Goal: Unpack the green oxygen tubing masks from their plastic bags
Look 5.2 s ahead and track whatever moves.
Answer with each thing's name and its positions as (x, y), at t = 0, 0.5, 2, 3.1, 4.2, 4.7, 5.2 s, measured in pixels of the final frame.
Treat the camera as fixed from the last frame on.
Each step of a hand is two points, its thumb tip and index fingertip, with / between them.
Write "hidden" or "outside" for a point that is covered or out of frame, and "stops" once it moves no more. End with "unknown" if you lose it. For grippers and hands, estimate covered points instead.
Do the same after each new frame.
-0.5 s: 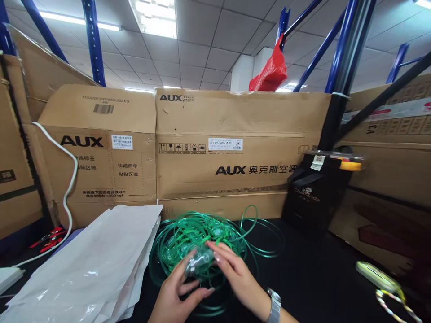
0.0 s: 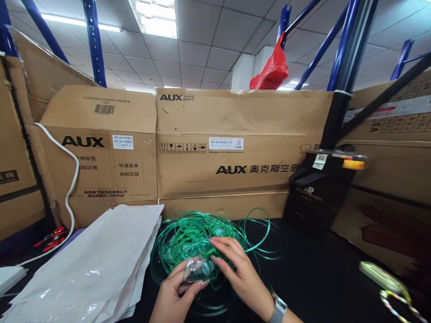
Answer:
clear green oxygen mask: (199, 269) (195, 265) (192, 267) (200, 278) (195, 277) (189, 267) (197, 262)
green elastic strap: (214, 261) (214, 269) hidden hidden hidden (210, 272) (188, 285)
coiled green oxygen tube: (261, 234) (263, 236) (265, 250) (263, 249) (263, 249) (261, 240) (263, 250)
left hand: (205, 280)/(205, 265) (201, 273)/(199, 262) (190, 261)/(194, 263) (200, 272)/(206, 285) (191, 261)/(197, 270) (182, 245)/(188, 259) (194, 261)/(193, 264)
right hand: (218, 258)/(211, 242) (217, 256)/(209, 256) (202, 285)/(209, 299) (200, 282)/(206, 278) (198, 291)/(203, 304) (218, 260)/(213, 261) (198, 286)/(194, 283)

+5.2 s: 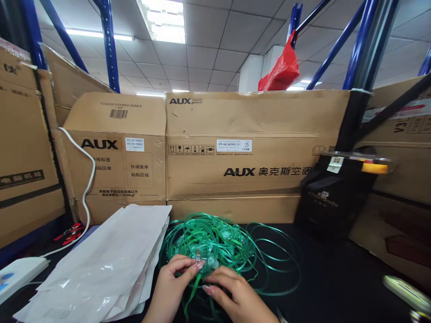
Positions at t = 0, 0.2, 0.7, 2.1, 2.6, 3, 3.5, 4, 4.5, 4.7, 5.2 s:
clear green oxygen mask: (204, 264) (210, 271) (210, 267) (207, 265) (198, 255) (193, 249) (195, 250) (196, 255) (197, 253) (201, 255) (207, 263)
green elastic strap: (195, 286) (201, 295) (209, 306) (209, 288) (220, 291) (217, 276) (246, 301) outside (298, 230) stops
coiled green oxygen tube: (273, 257) (273, 257) (273, 257) (273, 257) (273, 257) (269, 247) (269, 247) (272, 248) (270, 248) (270, 248) (274, 254)
left hand: (201, 263)/(200, 265) (208, 271)/(206, 280) (210, 278)/(208, 278) (207, 276)/(206, 279) (195, 263)/(193, 270) (194, 254)/(190, 256) (196, 257)/(193, 257) (198, 261)/(195, 260) (196, 261)/(195, 259) (200, 264)/(198, 262) (205, 271)/(205, 268)
right hand: (206, 288)/(201, 285) (196, 303)/(203, 309) (201, 287)/(203, 304) (204, 290)/(208, 301) (214, 278)/(216, 298) (210, 274)/(211, 292) (258, 316)/(248, 321) (274, 322)/outside (300, 226)/(300, 214) (275, 223)/(272, 213) (222, 260)/(220, 271)

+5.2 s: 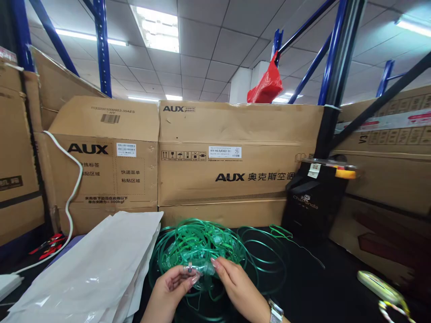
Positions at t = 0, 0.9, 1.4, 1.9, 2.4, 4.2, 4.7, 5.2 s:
clear green oxygen mask: (199, 268) (198, 271) (193, 275) (201, 280) (206, 291) (207, 297) stops
coiled green oxygen tube: (262, 256) (263, 255) (266, 250) (272, 253) stops
left hand: (197, 277)/(197, 274) (187, 262)/(194, 262) (184, 261)/(190, 260) (199, 278)/(205, 270) (206, 305)/(209, 305) unknown
right hand: (213, 264)/(212, 276) (221, 259)/(212, 268) (250, 230)/(248, 229) (212, 281)/(202, 264) (211, 294)/(199, 281) (214, 312)/(198, 287) (213, 308)/(198, 290) (211, 303)/(202, 287)

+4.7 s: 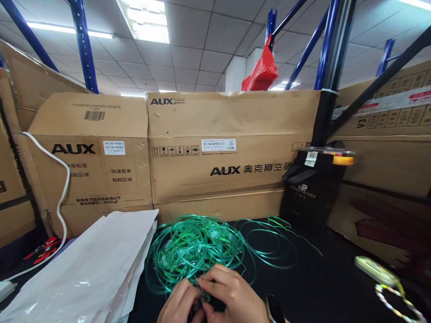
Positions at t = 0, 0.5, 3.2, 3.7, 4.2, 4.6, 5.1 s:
clear green oxygen mask: (201, 294) (201, 293) (199, 284) (198, 281) (203, 279) (199, 288) (197, 292)
right hand: (209, 303)/(194, 286) (208, 298)/(198, 283) (211, 284)/(197, 269) (210, 278)/(195, 267) (222, 266)/(212, 246) (212, 283)/(197, 267) (206, 291)/(195, 281)

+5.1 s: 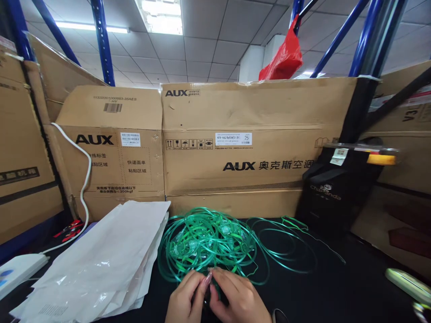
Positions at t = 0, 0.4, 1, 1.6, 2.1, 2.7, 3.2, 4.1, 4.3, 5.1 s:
clear green oxygen mask: (209, 285) (210, 285) (208, 279) (213, 276) (210, 289) (214, 285) (216, 285) (207, 272) (209, 273) (210, 263)
left hand: (207, 280)/(211, 291) (206, 276)/(212, 287) (203, 272)/(208, 284) (207, 280)/(208, 280) (203, 276)/(202, 287) (208, 290)/(211, 296) (209, 289)/(212, 295) (201, 269)/(204, 278) (207, 273)/(208, 291) (200, 270)/(205, 271)
right hand: (219, 286)/(207, 275) (218, 280)/(209, 278) (213, 285)/(205, 266) (216, 293)/(209, 261) (205, 314)/(204, 276) (211, 290)/(214, 280) (219, 289)/(216, 284) (209, 286)/(210, 292) (209, 286)/(207, 296) (212, 281)/(215, 289)

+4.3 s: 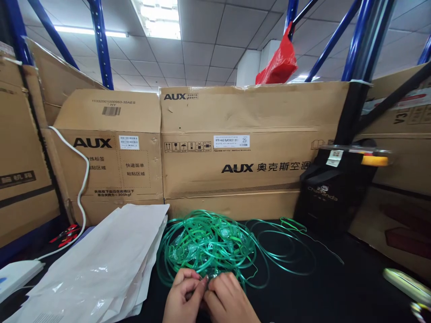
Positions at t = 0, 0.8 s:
clear green oxygen mask: (208, 276) (209, 266)
left hand: (206, 276)/(207, 295) (200, 274)/(204, 275)
right hand: (208, 289)/(207, 300) (212, 284)/(214, 293)

